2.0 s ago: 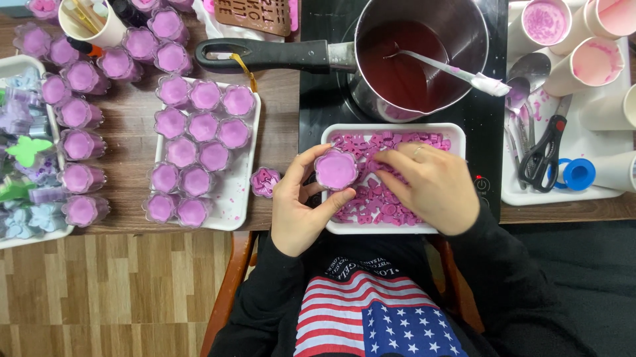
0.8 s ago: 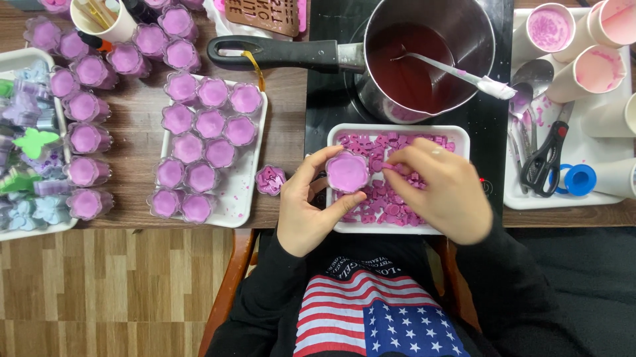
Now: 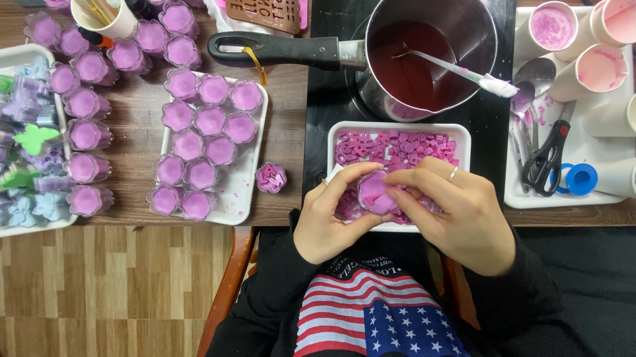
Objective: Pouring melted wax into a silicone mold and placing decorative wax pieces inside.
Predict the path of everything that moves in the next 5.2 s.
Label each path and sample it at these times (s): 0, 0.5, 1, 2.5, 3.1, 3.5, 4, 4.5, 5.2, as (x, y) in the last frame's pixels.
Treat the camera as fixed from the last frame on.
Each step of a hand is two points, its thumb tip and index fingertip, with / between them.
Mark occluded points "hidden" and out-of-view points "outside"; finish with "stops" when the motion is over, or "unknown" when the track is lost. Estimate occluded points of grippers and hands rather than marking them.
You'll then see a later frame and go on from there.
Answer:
flower-shaped clear cup of purple wax: (378, 192) (379, 191) (380, 193) (330, 170) (327, 170) (329, 172) (330, 171) (334, 173) (359, 183)
metal tweezers: hidden hidden hidden (426, 165) (416, 158) (410, 153) (402, 148) (388, 152) (446, 168)
thin bright pink wax letter: (377, 199) (375, 201) (374, 205) (322, 184) (320, 183) (320, 184) (322, 183) (326, 187) (349, 195)
left hand: (388, 220)/(376, 165) (385, 217)/(376, 165) (386, 219)/(377, 165) (348, 193)/(327, 143) (346, 192)/(320, 144) (348, 194)/(323, 145) (349, 193)/(324, 145) (351, 195)/(328, 147) (372, 208)/(358, 154)
right hand: (392, 196)/(390, 180) (382, 205)/(387, 195) (388, 210)/(385, 197) (429, 169)/(427, 156) (405, 157)/(403, 148) (396, 158)/(392, 148) (406, 154)/(406, 145) (398, 168)/(389, 156) (452, 163)/(453, 158)

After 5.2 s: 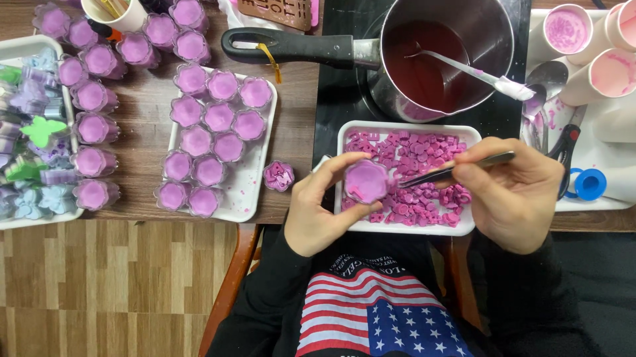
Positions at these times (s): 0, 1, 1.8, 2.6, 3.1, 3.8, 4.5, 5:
flower-shaped clear cup of purple wax: (366, 182) (382, 203) (383, 204) (382, 204) (370, 196) (353, 180) (346, 174) (336, 164)
metal tweezers: (455, 171) (433, 188) (437, 195) (437, 200) (497, 185) (438, 187) (496, 156) (417, 168)
thin bright pink wax letter: (356, 194) (372, 213) (372, 214) (371, 214) (358, 207) (343, 191) (338, 186) (327, 175)
pink wax letter H: (394, 184) (376, 198) (374, 199) (373, 201) (362, 191) (345, 178) (338, 171) (328, 161)
left hand: (378, 209)/(366, 154) (387, 234)/(384, 175) (389, 235)/(386, 176) (388, 237)/(385, 176) (378, 224)/(373, 167) (365, 207)/(352, 151) (362, 201)/(345, 146) (353, 187)/(331, 138)
right hand: (461, 165)/(463, 160) (434, 193)/(436, 175) (437, 194)/(442, 181) (439, 196)/(447, 183) (490, 177)/(503, 169) (429, 193)/(426, 182) (482, 154)/(486, 151) (421, 176)/(420, 164)

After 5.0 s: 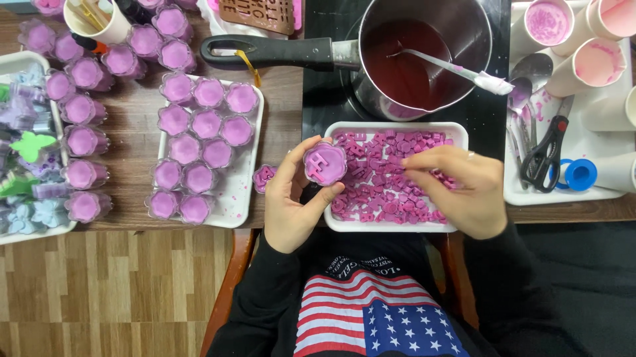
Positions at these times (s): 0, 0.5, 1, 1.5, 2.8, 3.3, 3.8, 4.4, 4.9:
flower-shaped clear cup of purple wax: (325, 165) (312, 159) (314, 162) (337, 173) (353, 184) (355, 185) (353, 186) (328, 174) (322, 170)
metal tweezers: (405, 165) (403, 169) (400, 174) (397, 179) (386, 189) (387, 190) (411, 183) (398, 176) (406, 168)
thin bright pink wax letter: (317, 176) (304, 171) (307, 174) (329, 185) (344, 196) (346, 198) (343, 197) (320, 186) (316, 184)
pink wax letter H: (317, 162) (304, 156) (307, 160) (329, 172) (345, 184) (347, 186) (344, 185) (319, 174) (314, 172)
pink wax letter O: hidden hidden hidden (360, 174) (355, 193) (358, 192) (359, 192) (338, 178) (332, 173)
left hand: (343, 187)/(319, 138) (330, 181)/(303, 133) (332, 182)/(305, 135) (347, 196)/(334, 144) (356, 210)/(350, 155) (357, 214)/(353, 158) (354, 214)/(351, 159) (342, 200)/(325, 144) (338, 195)/(317, 143)
right hand: (410, 173)/(409, 161) (374, 183)/(367, 171) (370, 177)/(363, 165) (420, 184)/(420, 177) (405, 198)/(398, 188) (406, 207)/(399, 193) (431, 188)/(432, 179) (417, 184)/(408, 171) (399, 192)/(389, 182)

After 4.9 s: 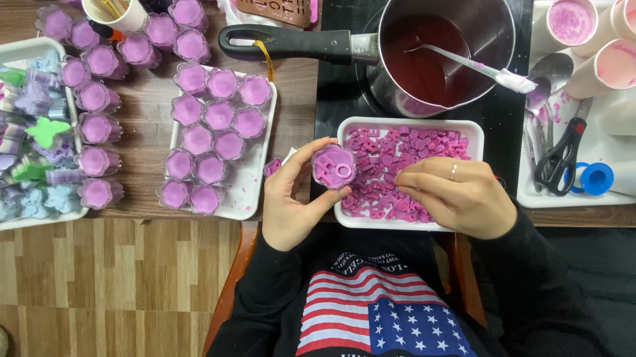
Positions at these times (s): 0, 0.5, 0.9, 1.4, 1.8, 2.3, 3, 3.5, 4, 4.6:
flower-shaped clear cup of purple wax: (333, 167) (335, 168) (342, 170) (371, 182) (372, 183) (372, 183) (374, 184) (373, 183) (372, 181) (367, 179)
metal tweezers: (418, 168) (426, 160) (433, 154) (436, 169) (429, 176) (437, 183) (422, 184) (415, 185) (407, 186) (463, 170)
thin bright pink wax letter: (326, 180) (328, 182) (334, 183) (363, 195) (365, 196) (364, 196) (366, 197) (365, 196) (364, 194) hidden
pink wax letter H: (325, 169) (326, 170) (333, 172) (362, 184) (362, 185) (362, 185) (364, 185) (363, 185) (362, 183) (357, 180)
pink wax letter O: (343, 171) (345, 172) (352, 175) (379, 187) (379, 187) (380, 187) (381, 189) (380, 188) (379, 186) hidden
small pink wax letter: hidden hidden (389, 170) (376, 173) (375, 174) (375, 175) (378, 175) (376, 175) (376, 171) (371, 169)
left hand: (348, 192)/(329, 140) (350, 193)/(331, 141) (356, 196)/(341, 142) (378, 209)/(369, 154) (379, 210)/(368, 154) (379, 211)/(368, 155) (379, 210)/(371, 155) (377, 208)/(368, 155) (373, 205)/(367, 153) (374, 203)/(362, 152)
right hand: (410, 191)/(400, 181) (405, 183)/(397, 173) (443, 146)/(438, 139) (443, 161)/(442, 150) (431, 171)/(436, 159) (436, 175)/(442, 167) (425, 183)/(434, 176) (424, 185)/(428, 177) (418, 187)/(419, 179) (466, 159)/(469, 149)

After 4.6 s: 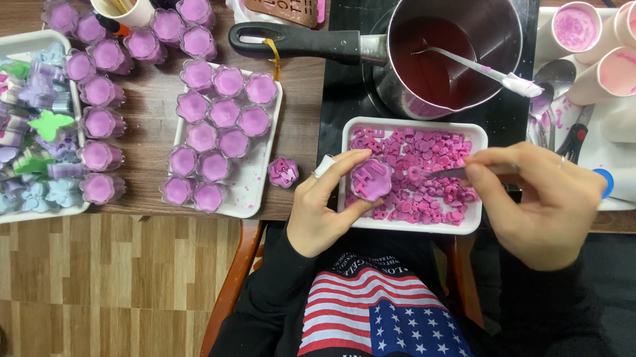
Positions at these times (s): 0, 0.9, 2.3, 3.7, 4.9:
flower-shaped clear cup of purple wax: (371, 179) (380, 187) (378, 188) (378, 188) (383, 194)
metal tweezers: (467, 172) (407, 189) (399, 192) (410, 201) (425, 202)
left hand: (377, 204)/(367, 152) (383, 213)/(377, 158) (382, 214)/(376, 158) (383, 215)/(377, 159) (386, 220)/(384, 164)
right hand: (471, 161)/(474, 151) (424, 193)/(425, 187) (415, 208)/(416, 199) (419, 214)/(428, 206) (435, 203)/(444, 199)

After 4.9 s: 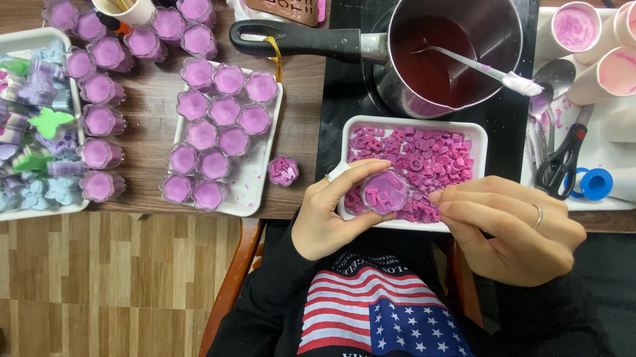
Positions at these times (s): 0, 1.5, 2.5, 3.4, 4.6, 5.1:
flower-shaped clear cup of purple wax: (385, 192) (390, 197) (373, 180) (374, 182) (387, 190) (387, 191)
metal tweezers: (427, 200) (412, 199) (451, 169) (430, 172) (446, 189) (421, 197)
left hand: (387, 219)/(385, 163) (393, 226)/(391, 168) (381, 206)/(372, 151) (381, 209)/(373, 154) (390, 216)/(388, 162) (392, 218)/(388, 162)
right hand: (437, 202)/(446, 197) (421, 216)/(429, 208) (460, 167)/(464, 162) (439, 177)/(441, 169) (454, 183)/(455, 171) (435, 203)/(441, 198)

